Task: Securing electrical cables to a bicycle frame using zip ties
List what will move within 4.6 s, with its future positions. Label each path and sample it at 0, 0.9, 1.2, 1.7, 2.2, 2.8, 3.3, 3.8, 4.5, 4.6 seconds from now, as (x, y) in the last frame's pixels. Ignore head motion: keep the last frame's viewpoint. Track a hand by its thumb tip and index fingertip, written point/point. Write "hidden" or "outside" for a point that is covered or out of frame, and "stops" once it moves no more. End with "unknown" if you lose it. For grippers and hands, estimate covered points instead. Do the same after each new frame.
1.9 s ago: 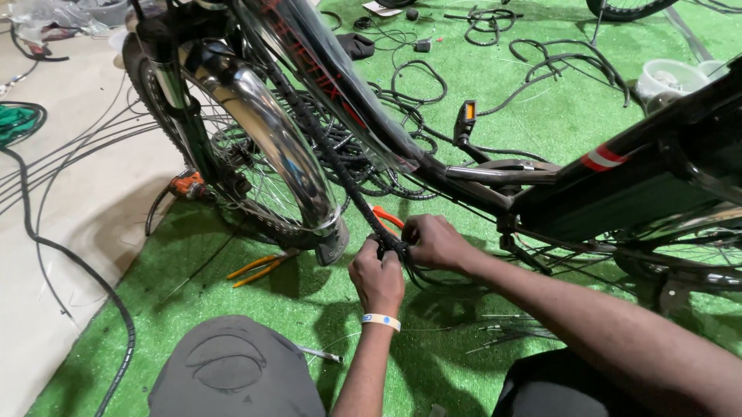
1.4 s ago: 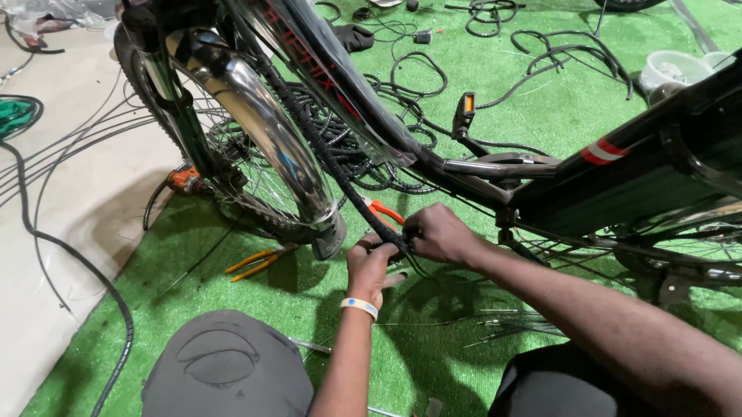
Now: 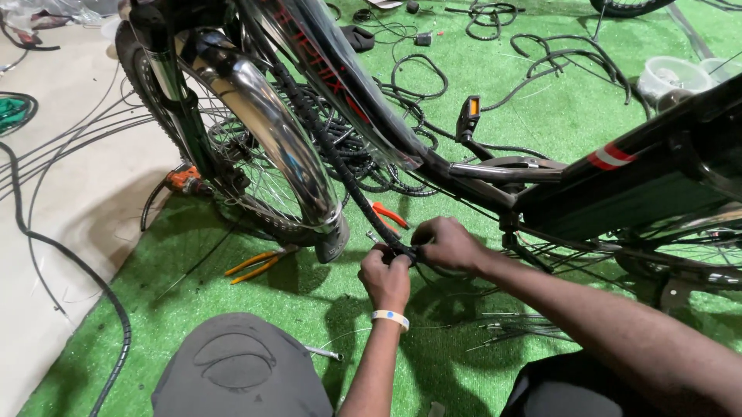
left hand: (405, 258)/(403, 254) (408, 268)/(404, 251) (404, 268)/(407, 263) (407, 269)/(405, 269) (411, 270)/(411, 265) (418, 268)/(414, 259) (412, 272)/(410, 261) (417, 278)/(415, 275) (419, 280)/(420, 276) (422, 280)/(425, 275)
right hand: (414, 250)/(411, 246) (424, 265)/(422, 256) (426, 267)/(429, 258) (423, 266)/(417, 247) (423, 265)/(422, 256) (424, 254)/(425, 251) (426, 255)/(428, 257) (424, 271)/(415, 247) (428, 269)/(425, 257) (436, 263)/(432, 264)

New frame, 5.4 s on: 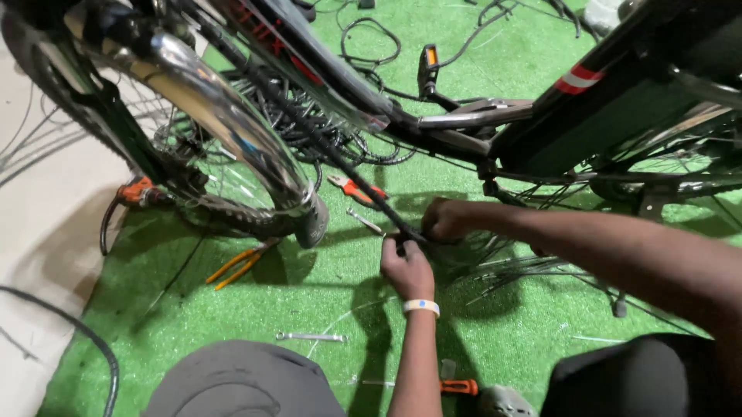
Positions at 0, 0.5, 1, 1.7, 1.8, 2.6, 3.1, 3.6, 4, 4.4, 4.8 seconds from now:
black spiral-wrapped cable bundle: (345, 168) (343, 172) (348, 177) (360, 184) (362, 183) (349, 188) (350, 193) (350, 192) (359, 194) stops
left hand: (407, 246)/(408, 237) (416, 238)/(412, 233) (420, 250)/(419, 244) (445, 250)/(445, 245) (437, 251)/(439, 244) (431, 254)/(432, 244) (436, 255)/(428, 238) (440, 263)/(435, 250) (440, 261)/(444, 250) (448, 259)/(446, 247) (452, 264)/(446, 251)
right hand: (431, 236)/(428, 241) (425, 239)/(427, 233) (425, 236)/(425, 236) (452, 250)/(463, 251) (453, 253)/(462, 254) (449, 248)/(443, 244) (457, 242)/(451, 240) (446, 245)/(445, 243) (452, 242)/(445, 243) (463, 247)/(459, 246) (476, 254)/(466, 250)

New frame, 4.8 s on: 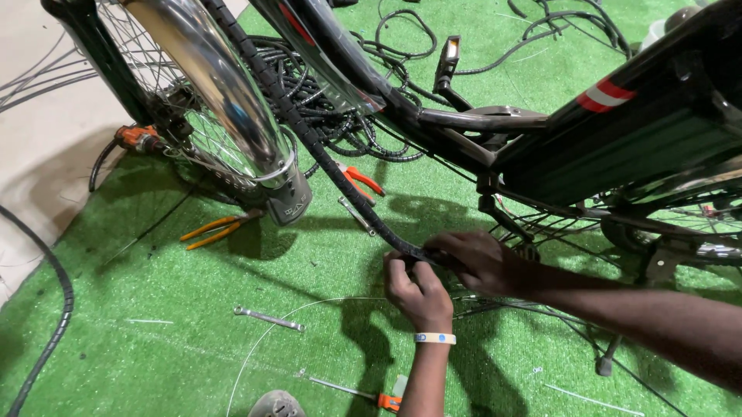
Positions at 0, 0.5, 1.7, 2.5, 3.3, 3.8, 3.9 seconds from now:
left hand: (417, 268)/(414, 253) (407, 264)/(415, 256) (397, 263)/(395, 253) (402, 254)/(402, 244) (403, 259)/(407, 254) (409, 248)/(407, 243) (407, 247)/(409, 241)
right hand: (442, 262)/(432, 256) (426, 248)/(418, 252) (425, 280)/(413, 255) (416, 251)/(406, 243) (418, 246)/(411, 241) (421, 252)/(424, 251) (421, 249)/(426, 250)

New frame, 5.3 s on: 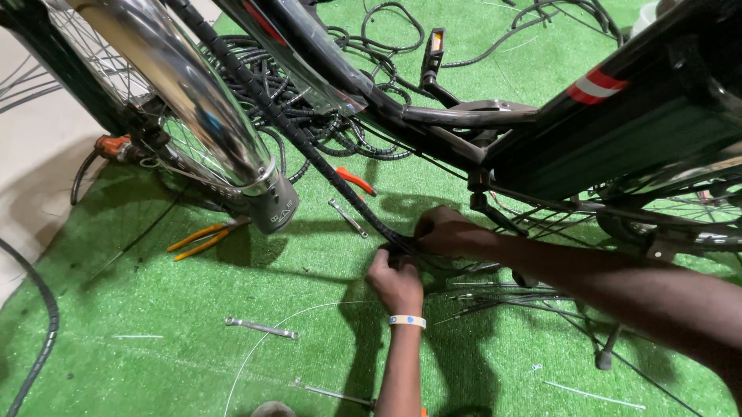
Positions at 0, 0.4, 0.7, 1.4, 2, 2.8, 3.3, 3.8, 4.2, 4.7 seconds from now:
left hand: (404, 259)/(405, 251) (406, 258)/(409, 245) (410, 261)/(406, 249) (419, 285)/(403, 264) (410, 276)/(404, 261) (403, 278)/(396, 263) (410, 268)/(397, 254) (407, 258)/(407, 250) stops
right hand: (411, 246)/(412, 242) (415, 246)/(421, 245) (409, 247)/(410, 254) (430, 263)/(418, 262) (433, 262)/(421, 261) (416, 267)/(419, 267) (425, 266)/(423, 261) (423, 246)/(406, 245) (427, 256)/(416, 253) (420, 248)/(417, 242)

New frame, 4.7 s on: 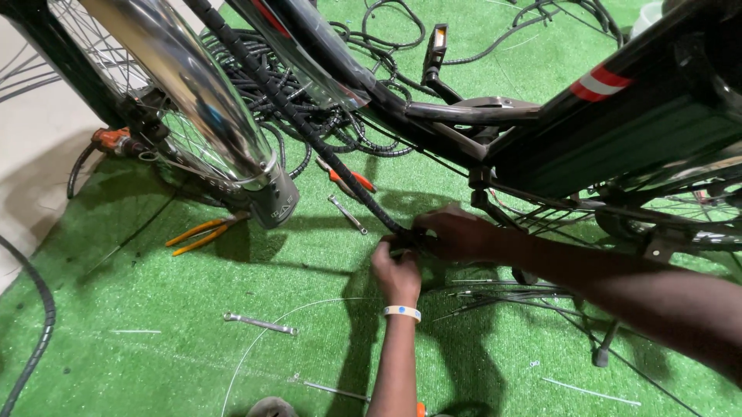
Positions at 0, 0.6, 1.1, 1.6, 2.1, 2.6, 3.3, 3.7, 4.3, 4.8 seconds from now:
black spiral-wrapped cable bundle: (336, 164) (340, 167) (351, 169) (347, 168) (328, 173) (318, 179) (330, 176) (345, 173) (342, 174) (330, 174)
left hand: (409, 251)/(406, 237) (422, 247)/(414, 239) (416, 251)/(414, 243) (419, 251)/(413, 239) (413, 255)/(414, 247) (420, 260)/(419, 242) (422, 263)/(425, 249) (428, 270)/(422, 242) (423, 257)/(427, 248) (412, 265)/(411, 244)
right hand: (420, 243)/(417, 238) (428, 254)/(425, 253) (431, 247)/(422, 238) (428, 247)/(427, 239) (427, 247)/(421, 246) (440, 247)/(435, 249) (438, 251)/(434, 248) (432, 255)/(440, 261) (437, 260)/(438, 250) (434, 251)/(423, 234)

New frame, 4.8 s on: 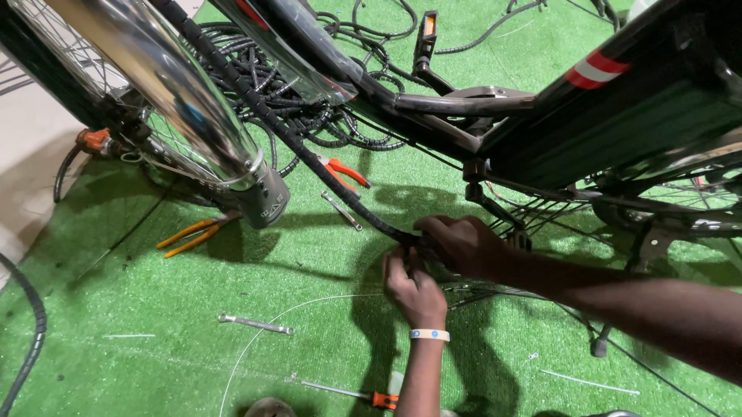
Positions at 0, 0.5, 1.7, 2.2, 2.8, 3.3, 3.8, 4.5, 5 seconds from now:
black spiral-wrapped cable bundle: (321, 170) (323, 169) (326, 168) (327, 167) (332, 166) (331, 164) (316, 170) (330, 167) (340, 166)
left hand: (407, 262)/(407, 240) (417, 265)/(413, 241) (406, 242)/(412, 238) (412, 247)/(418, 242) (420, 247)/(419, 242) (416, 259)/(413, 239) (406, 253)/(408, 237) (417, 261)/(415, 246) (424, 248)/(422, 239)
right hand: (430, 247)/(418, 230) (424, 248)/(422, 236) (422, 239)/(410, 225) (424, 245)/(413, 231) (419, 254)/(415, 234) (426, 244)/(411, 229) (414, 253)/(404, 243) (444, 244)/(438, 240) (433, 239)/(437, 238)

